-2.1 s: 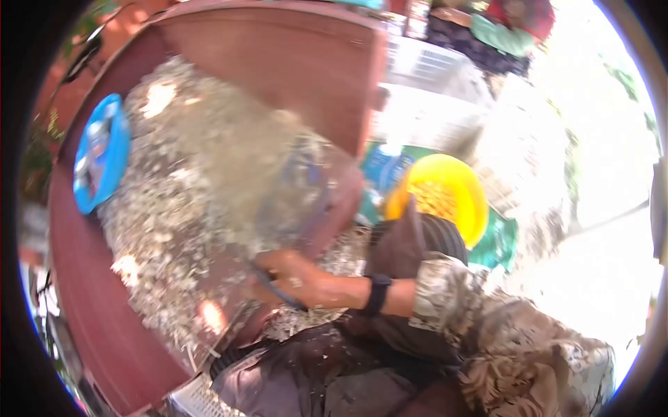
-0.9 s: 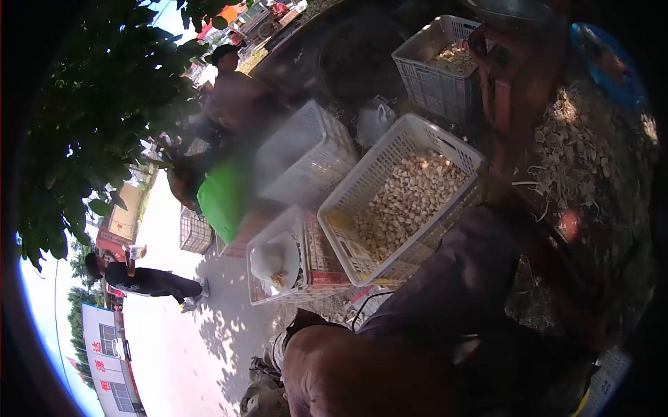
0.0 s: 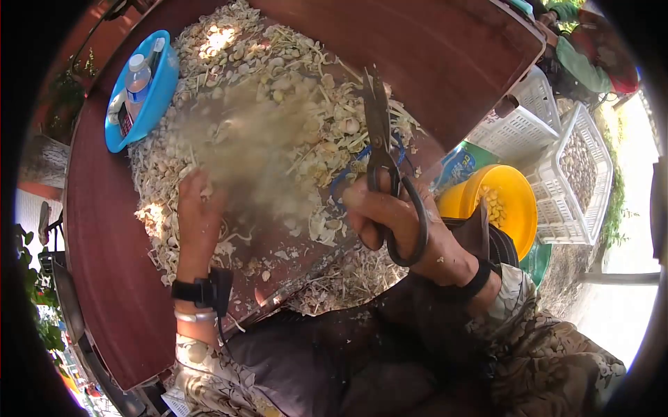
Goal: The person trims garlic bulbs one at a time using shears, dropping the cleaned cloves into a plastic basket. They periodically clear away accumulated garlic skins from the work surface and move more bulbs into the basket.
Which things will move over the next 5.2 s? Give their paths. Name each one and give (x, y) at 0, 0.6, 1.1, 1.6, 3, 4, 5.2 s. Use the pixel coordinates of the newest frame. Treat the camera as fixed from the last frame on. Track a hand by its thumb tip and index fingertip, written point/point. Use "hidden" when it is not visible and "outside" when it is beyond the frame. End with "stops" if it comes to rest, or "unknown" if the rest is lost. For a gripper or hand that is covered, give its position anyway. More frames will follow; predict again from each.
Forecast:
black metal shears: (382, 158) (368, 180) (363, 187) (322, 249) (330, 325) (393, 260) (351, 316)
garlic bulb: hidden hidden hidden (232, 208) (314, 404) hidden hidden
left hand: (219, 190)/(211, 169) (182, 248)/(182, 226) (214, 187)/(215, 174) (239, 214)/(233, 196) (319, 411)/(304, 399) (261, 176)/(258, 162) (215, 336)/(213, 321)
right hand: (357, 193)/(366, 225) (352, 216)/(358, 235) (349, 218)/(352, 230) (331, 257)/(349, 226) (321, 354)/(327, 354) (380, 276)/(382, 296) (341, 331)/(358, 316)

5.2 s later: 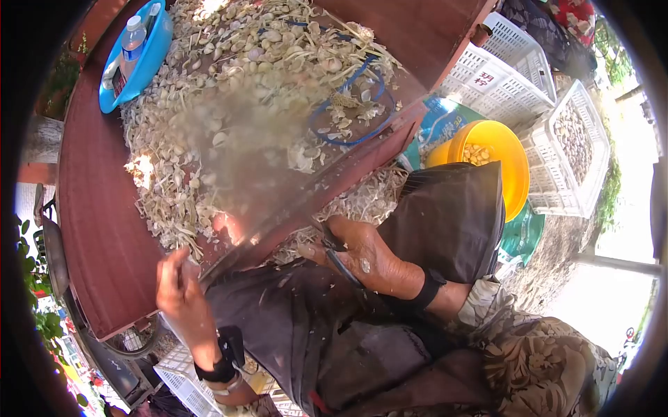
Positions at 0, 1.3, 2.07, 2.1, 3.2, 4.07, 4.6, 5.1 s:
black metal shears: (325, 242) (316, 272) (311, 233) (311, 230) (313, 239) (334, 222) (321, 236) (299, 250)
garlic bulb: hidden hidden (184, 185) (184, 184) (234, 202) hidden hidden hidden
left hand: (186, 266)/(186, 251) (246, 246)/(235, 232) (177, 201)/(175, 193) (181, 187)/(177, 179) (244, 202)/(243, 191) (177, 338)/(174, 327) (197, 200)/(194, 196) (217, 241)/(229, 215)
right hand: (312, 255)/(333, 245) (303, 289)/(327, 286) (299, 246)/(314, 265) (301, 244)/(315, 263) (305, 251)/(334, 219) (318, 237)/(337, 255) (304, 253)/(330, 246) (297, 276)/(324, 241)

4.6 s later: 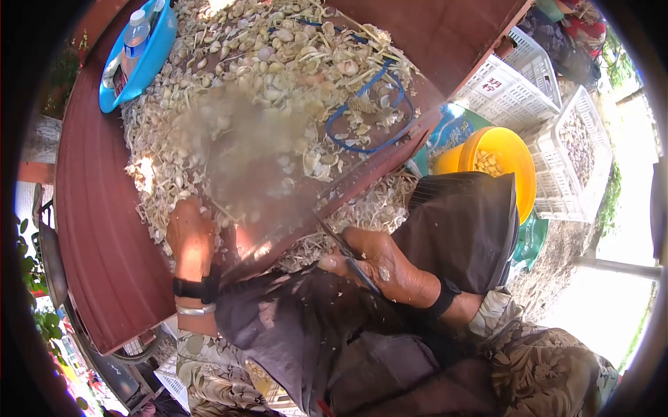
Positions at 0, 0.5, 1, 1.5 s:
black metal shears: (342, 248) (318, 263) (339, 279) (344, 243)
left hand: (203, 207)/(200, 202) (232, 255)/(244, 227) (184, 342)/(178, 329) (255, 134)/(255, 121)
right hand: (325, 266)/(350, 258) (317, 290)/(343, 253) (327, 301)/(344, 278) (334, 270)/(353, 248)

